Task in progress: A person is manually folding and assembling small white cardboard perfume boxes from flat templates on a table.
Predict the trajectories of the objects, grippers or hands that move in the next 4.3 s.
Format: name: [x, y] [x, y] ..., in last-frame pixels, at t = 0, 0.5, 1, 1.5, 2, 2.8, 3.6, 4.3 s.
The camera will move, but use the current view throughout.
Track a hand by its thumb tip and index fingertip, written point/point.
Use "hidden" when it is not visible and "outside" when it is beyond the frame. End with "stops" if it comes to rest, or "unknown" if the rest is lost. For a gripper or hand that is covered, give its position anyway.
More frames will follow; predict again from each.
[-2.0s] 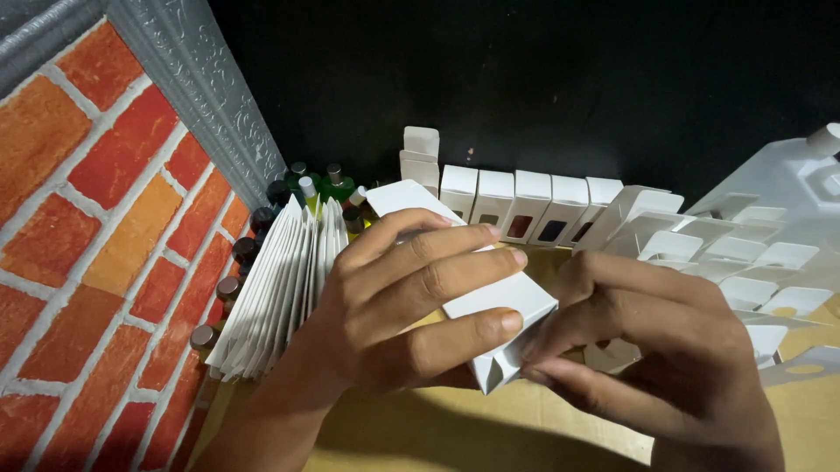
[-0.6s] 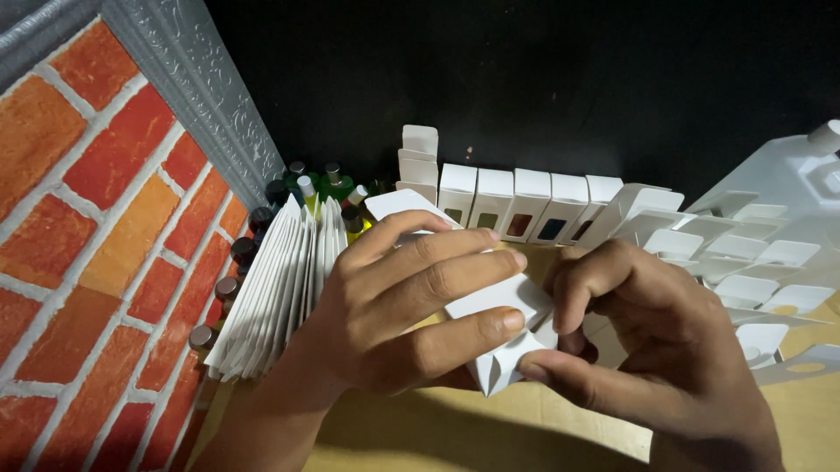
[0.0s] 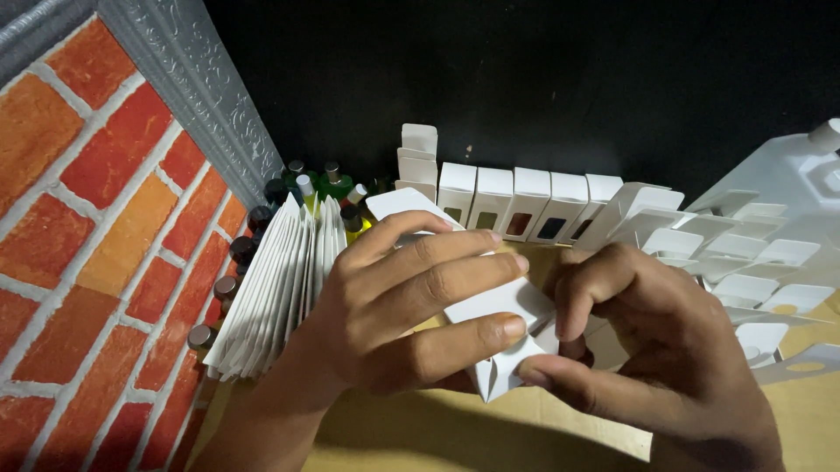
white cardboard perfume box: [476, 296] [484, 298] [496, 335] [465, 328] [459, 326] [473, 295] [466, 279] [570, 241]
left hand: [505, 319]/[507, 327] [496, 322]/[510, 333] [500, 338]/[527, 288] [463, 379]/[501, 259] [456, 338]/[475, 279] [476, 317]/[499, 249] [457, 296]/[471, 215] [495, 302]/[495, 197]
right hand: [529, 376]/[571, 339] [536, 385]/[572, 319] [552, 366]/[551, 295] [518, 368]/[506, 294] [489, 339]/[496, 295] [486, 295]/[508, 270] [457, 341]/[503, 240] [657, 256]/[713, 128]

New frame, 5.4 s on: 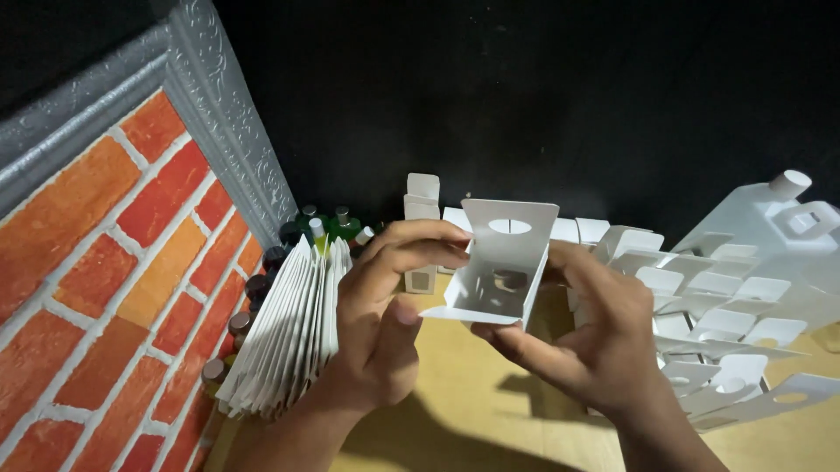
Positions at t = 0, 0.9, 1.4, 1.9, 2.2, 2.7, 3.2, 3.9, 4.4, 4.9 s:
white cardboard perfume box: [491, 282] [491, 282] [483, 278] [471, 303] [487, 322] [474, 322] [475, 306] [468, 284] [479, 284] [457, 287]
left hand: [405, 305]/[461, 261] [498, 325]/[485, 287] [487, 328]/[468, 278] [474, 345]/[456, 272] [450, 383]/[450, 295] [465, 367]/[458, 289] [429, 335]/[470, 295] [429, 287]/[450, 264] [464, 307]/[477, 271] [429, 296]/[451, 263]
right hand: [486, 329]/[523, 251] [483, 338]/[504, 256] [487, 333]/[512, 266] [503, 371]/[508, 277] [553, 320]/[527, 267] [496, 352]/[509, 319] [488, 373]/[503, 299] [462, 352]/[504, 284] [472, 355]/[495, 271] [488, 338]/[514, 299]

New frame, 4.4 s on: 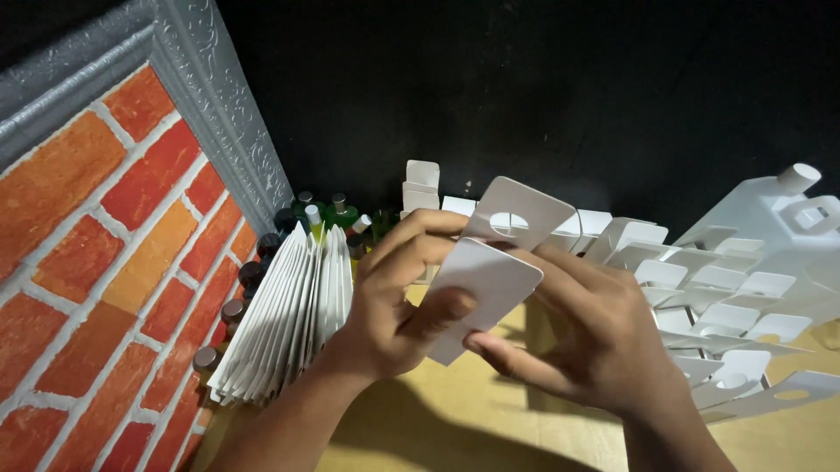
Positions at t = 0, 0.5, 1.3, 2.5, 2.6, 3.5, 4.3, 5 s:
white cardboard perfume box: [480, 275] [457, 278] [470, 276] [505, 257] [515, 255] [506, 250] [536, 289] [507, 254]
left hand: [465, 299]/[478, 261] [428, 287]/[451, 253] [418, 275]/[401, 248] [489, 300]/[446, 249] [495, 298]/[452, 260] [483, 284]/[449, 247] [507, 324]/[482, 294] [485, 299]/[438, 242]
right hand: [471, 349]/[497, 262] [488, 331]/[517, 291] [478, 343]/[502, 288] [528, 305]/[538, 234] [544, 301]/[552, 235] [481, 311]/[541, 189] [514, 378]/[555, 177] [553, 296]/[610, 164]

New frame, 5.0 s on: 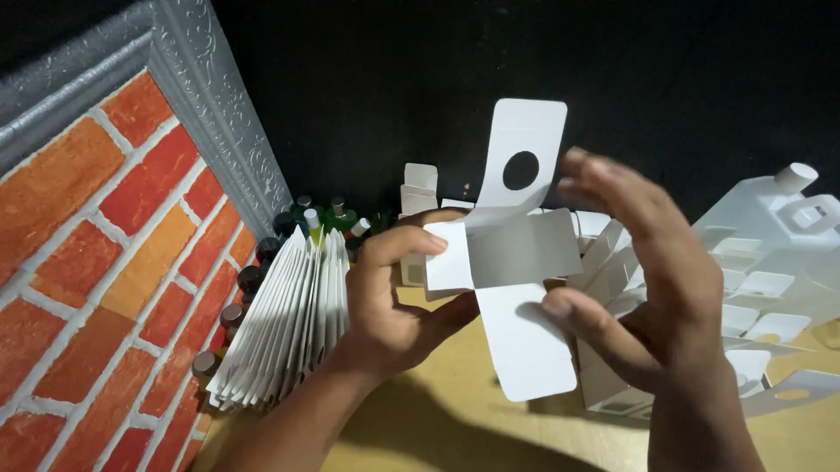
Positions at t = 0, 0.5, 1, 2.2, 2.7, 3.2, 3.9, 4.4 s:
white cardboard perfume box: [505, 256] [510, 269] [508, 271] [501, 249] [481, 272] [457, 254] [447, 270] [465, 263]
left hand: [484, 302]/[436, 245] [489, 312]/[437, 245] [485, 313]/[441, 252] [492, 292]/[445, 231] [435, 233]/[430, 199] [401, 206]/[411, 213] [391, 226]/[425, 202] [418, 241]/[391, 199]
right hand: [552, 298]/[607, 165] [573, 282]/[589, 256] [557, 298]/[558, 242] [508, 305]/[530, 212] [546, 301]/[580, 177] [478, 368]/[496, 226] [465, 338]/[458, 267] [451, 354]/[490, 227]

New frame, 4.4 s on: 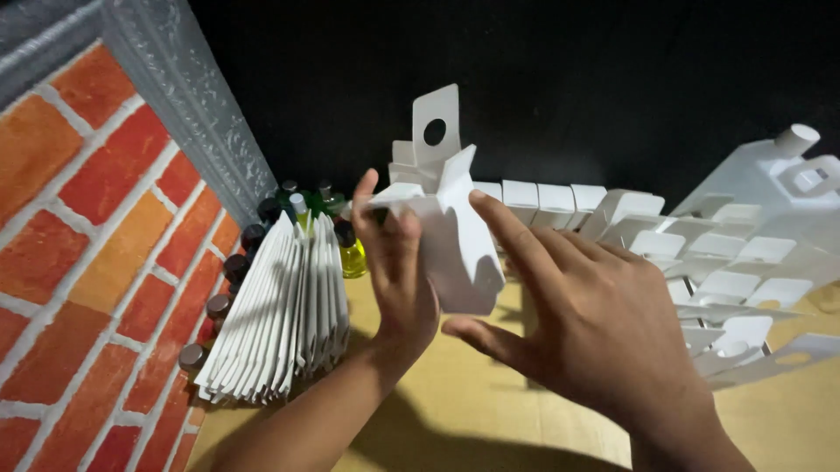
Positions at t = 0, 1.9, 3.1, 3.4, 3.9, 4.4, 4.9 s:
white cardboard perfume box: [453, 243] [473, 264] [469, 261] [458, 257] [458, 259] [476, 208] [415, 249]
left hand: [404, 222]/[375, 180] [498, 302]/[511, 319] [459, 310]/[484, 306] [437, 302]/[484, 296] [443, 297]/[468, 276] [441, 290]/[492, 306] [525, 365]/[501, 358]
right hand: [441, 337]/[477, 202] [509, 220]/[520, 211] [501, 245]/[516, 150] [514, 228]/[526, 216] [468, 239]/[469, 199] [492, 244]/[505, 224] [447, 274]/[431, 257]

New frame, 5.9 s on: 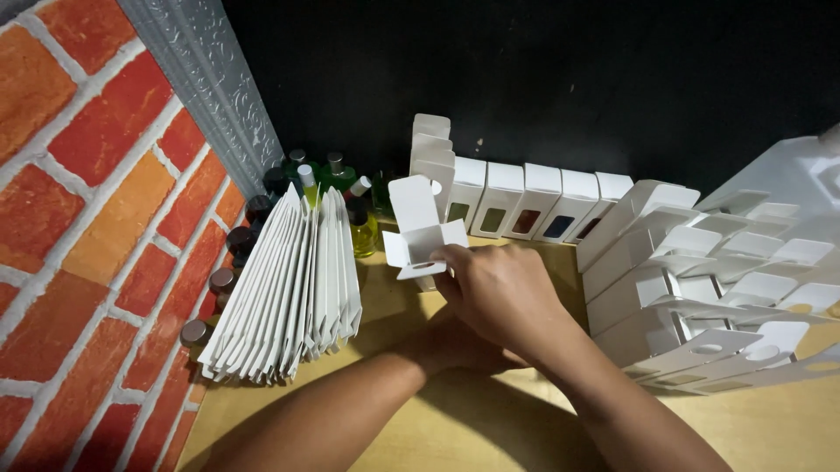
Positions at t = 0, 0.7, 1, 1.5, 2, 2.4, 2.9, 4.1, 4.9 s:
left hand: [523, 341]/[527, 314] [525, 351]/[530, 318] [541, 357]/[526, 336] [489, 340]/[455, 355] [445, 303]/[418, 320] [444, 302]/[405, 304] [452, 291]/[385, 243] [452, 267]/[414, 238] [447, 266]/[400, 231]
right hand: [446, 282]/[446, 266] [429, 272]/[430, 234] [440, 285]/[439, 228] [441, 269]/[474, 219] [441, 273]/[485, 254] [431, 284]/[467, 211] [424, 283]/[444, 218] [432, 276]/[447, 264] [431, 280]/[441, 255]

